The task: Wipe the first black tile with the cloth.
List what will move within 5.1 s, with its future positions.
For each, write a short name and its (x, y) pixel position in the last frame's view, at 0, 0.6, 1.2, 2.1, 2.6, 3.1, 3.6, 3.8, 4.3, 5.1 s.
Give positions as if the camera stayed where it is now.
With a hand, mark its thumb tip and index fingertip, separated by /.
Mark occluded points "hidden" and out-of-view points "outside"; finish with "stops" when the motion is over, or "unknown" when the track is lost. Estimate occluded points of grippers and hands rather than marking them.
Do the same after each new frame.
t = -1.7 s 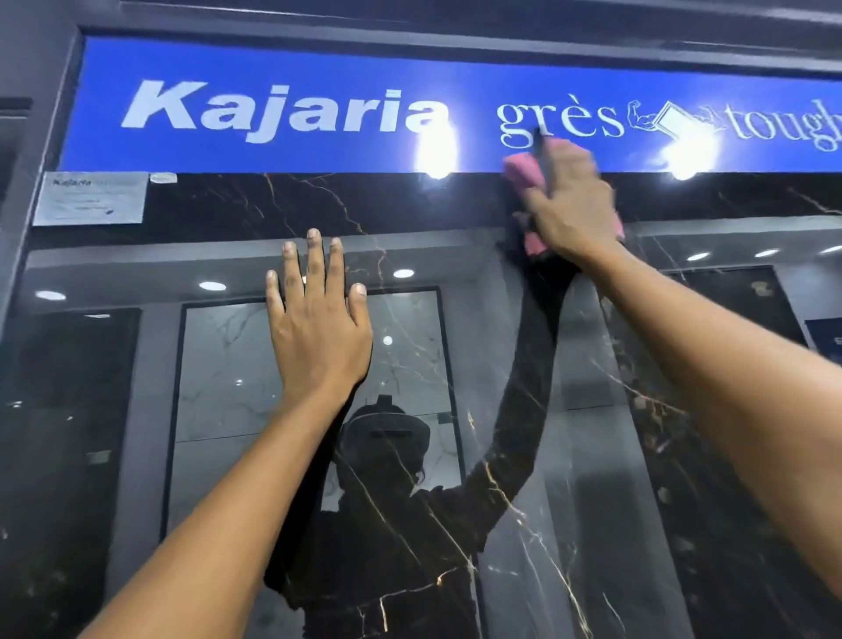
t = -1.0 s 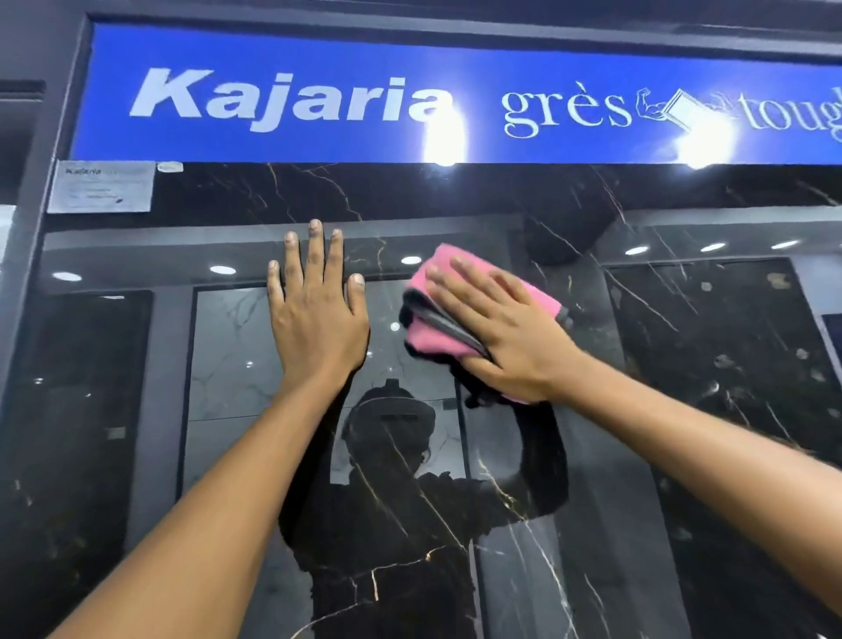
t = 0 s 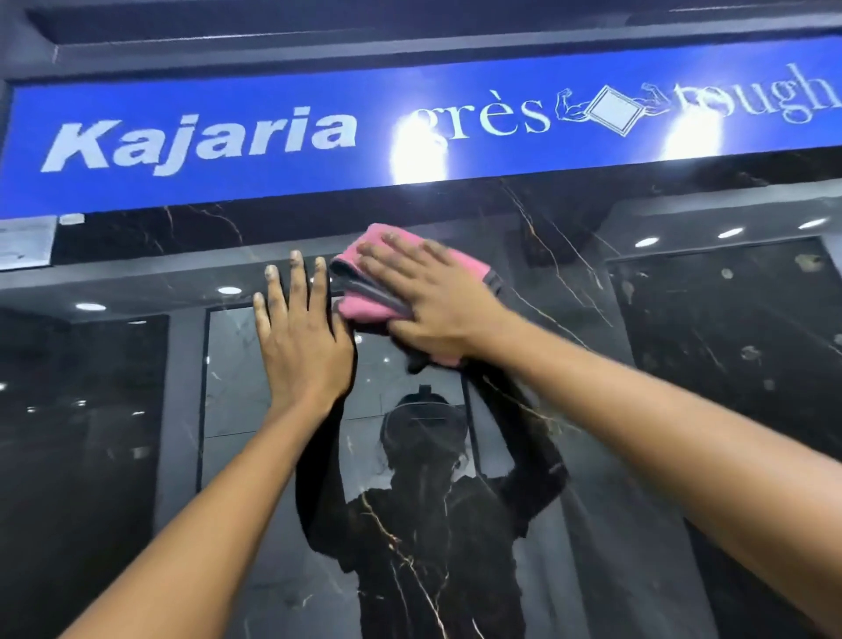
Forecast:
pink cloth with grey edge: (410, 283) (525, 199) (568, 262) (549, 465) (573, 605) outside outside (587, 567) (592, 633) outside
left hand: (328, 301)/(309, 259) (333, 301)/(308, 259) (336, 301)/(312, 258) (403, 438)/(381, 382) (402, 438)/(382, 382) (410, 539)/(388, 474) outside/(393, 610) outside/(393, 612) outside/(391, 610) outside
right hand: (403, 307)/(375, 243) (495, 201)/(501, 143) (531, 312)/(511, 241) (535, 501)/(480, 457) (551, 605)/(497, 553) outside outside (561, 608)/(525, 541) outside/(525, 607) outside

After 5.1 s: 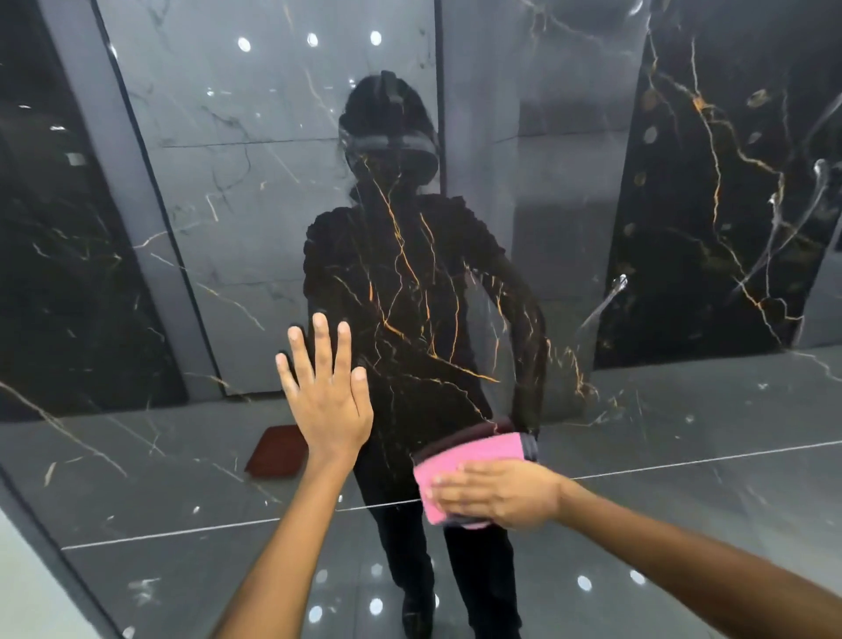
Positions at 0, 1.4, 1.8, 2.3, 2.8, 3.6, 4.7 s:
pink cloth with grey edge: (472, 477) (576, 337) (682, 242) (682, 249) (712, 363) (660, 441) outside
left hand: (352, 362)/(332, 318) (437, 333)/(423, 286) (439, 333)/(424, 290) (434, 329)/(420, 285) (452, 357)/(441, 316) (450, 360)/(439, 321) (430, 101)/(405, 50)
right hand: (482, 490)/(427, 483) (546, 354)/(556, 303) (640, 258)/(687, 193) (617, 282)/(661, 223) (686, 369)/(744, 330) (653, 443)/(709, 432) (729, 19)/outside

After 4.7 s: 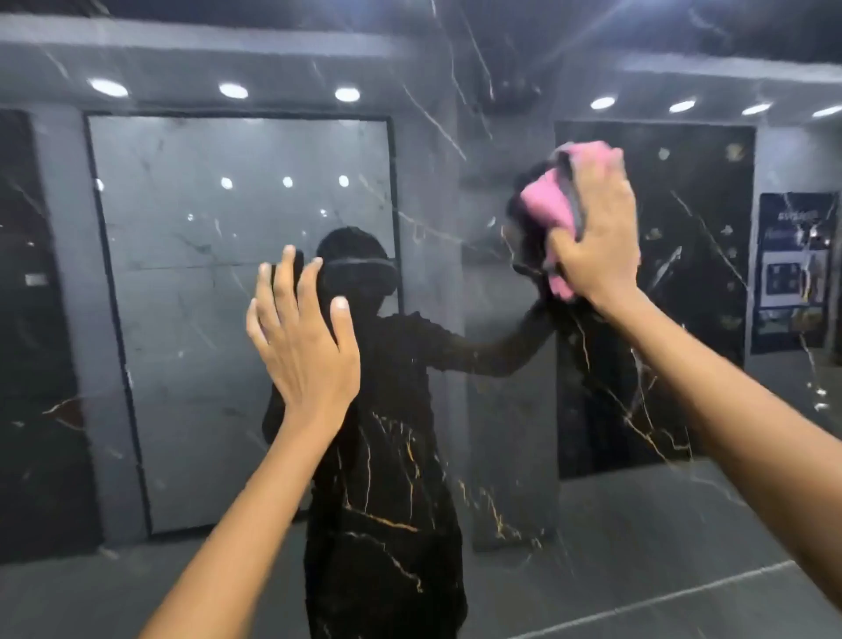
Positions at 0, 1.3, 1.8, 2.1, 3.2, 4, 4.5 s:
pink cloth with grey edge: (576, 211) (479, 116) (481, 56) outside (566, 74) (733, 56) (728, 90)
left hand: (333, 288)/(314, 251) (334, 55)/(313, 1) (330, 67)/(311, 6) (333, 64)/outside (465, 52)/outside (468, 54)/outside (517, 155)/(499, 103)
right hand: (556, 232)/(567, 168) (466, 157)/(430, 83) (483, 67)/outside outside (569, 85)/(558, 11) (673, 59)/(719, 7) (704, 86)/(733, 31)

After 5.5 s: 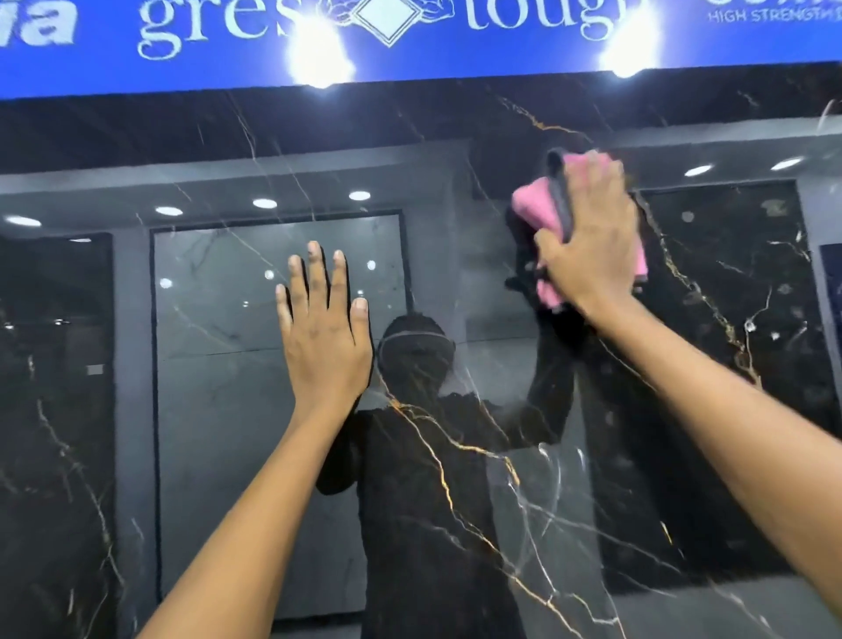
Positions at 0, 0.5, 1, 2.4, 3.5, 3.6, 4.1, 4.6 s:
pink cloth with grey edge: (580, 224) (598, 289) (600, 324) outside outside (609, 559) (594, 559) outside
left hand: (354, 297)/(328, 252) (367, 435)/(343, 384) (370, 476)/(344, 428) (382, 613)/(358, 562) (378, 610)/(353, 559) stops
right hand: (544, 232)/(565, 160) (565, 321)/(574, 249) (570, 339)/(575, 268) outside outside (591, 601)/(569, 537) (582, 565)/(573, 499) outside

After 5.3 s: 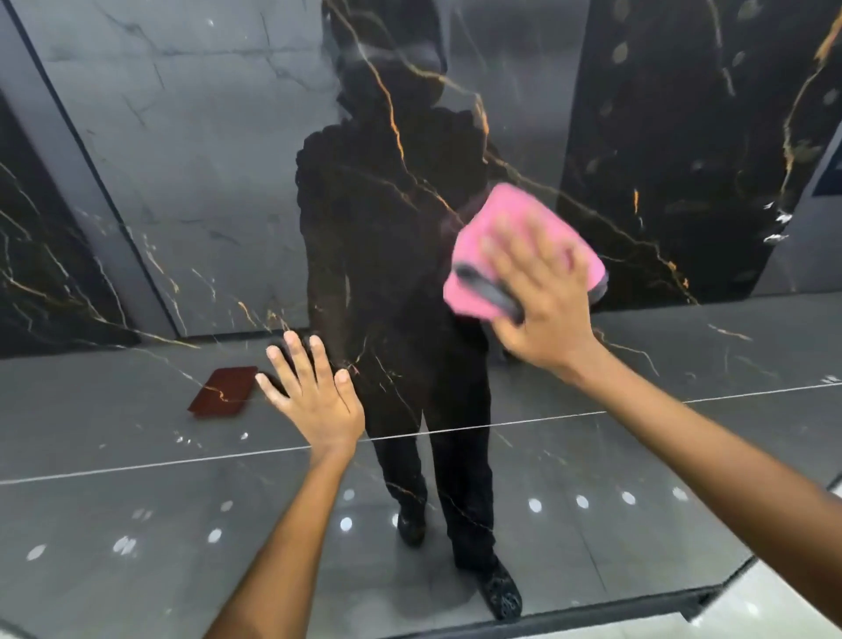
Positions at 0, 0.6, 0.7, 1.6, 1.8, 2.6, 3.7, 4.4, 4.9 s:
pink cloth with grey edge: (521, 257) (470, 239) (423, 398) (669, 229) (617, 284) (641, 313) outside outside outside
left hand: (329, 363)/(298, 329) (331, 366)/(300, 330) (335, 361)/(303, 325) (468, 304)/(457, 259) (468, 304)/(458, 260) (464, 289)/(454, 248) (514, 27)/outside outside outside
right hand: (492, 307)/(467, 248) (444, 329)/(408, 272) (445, 422)/(385, 402) (652, 257)/(658, 189) (571, 346)/(568, 294) (638, 316)/(617, 271) outside outside outside

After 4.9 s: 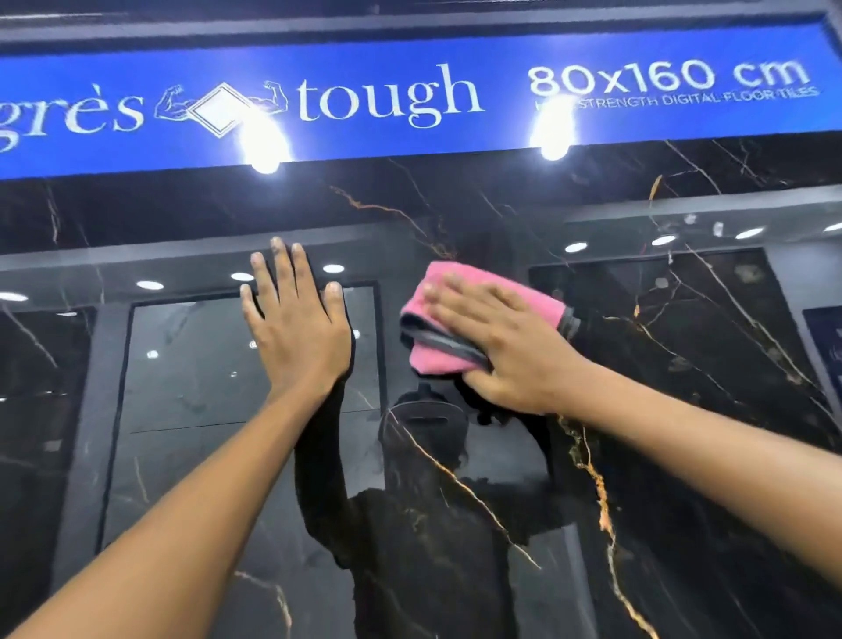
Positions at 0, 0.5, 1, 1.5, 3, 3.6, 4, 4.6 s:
pink cloth with grey edge: (483, 319) (470, 283) (519, 189) (487, 176) (684, 195) (590, 191) (681, 221) (600, 309)
left hand: (323, 284)/(285, 245) (324, 284)/(285, 245) (324, 283)/(285, 243) (325, 284)/(286, 245) (453, 235)/(421, 195) (455, 247)/(426, 206) (461, 266)/(430, 226) (461, 276)/(432, 234)
right hand: (473, 361)/(431, 304) (481, 280)/(431, 230) (506, 197)/(493, 145) (474, 166)/(484, 144) (656, 187)/(659, 168) (562, 208)/(556, 147) (646, 223)/(665, 178) (591, 345)/(552, 281)

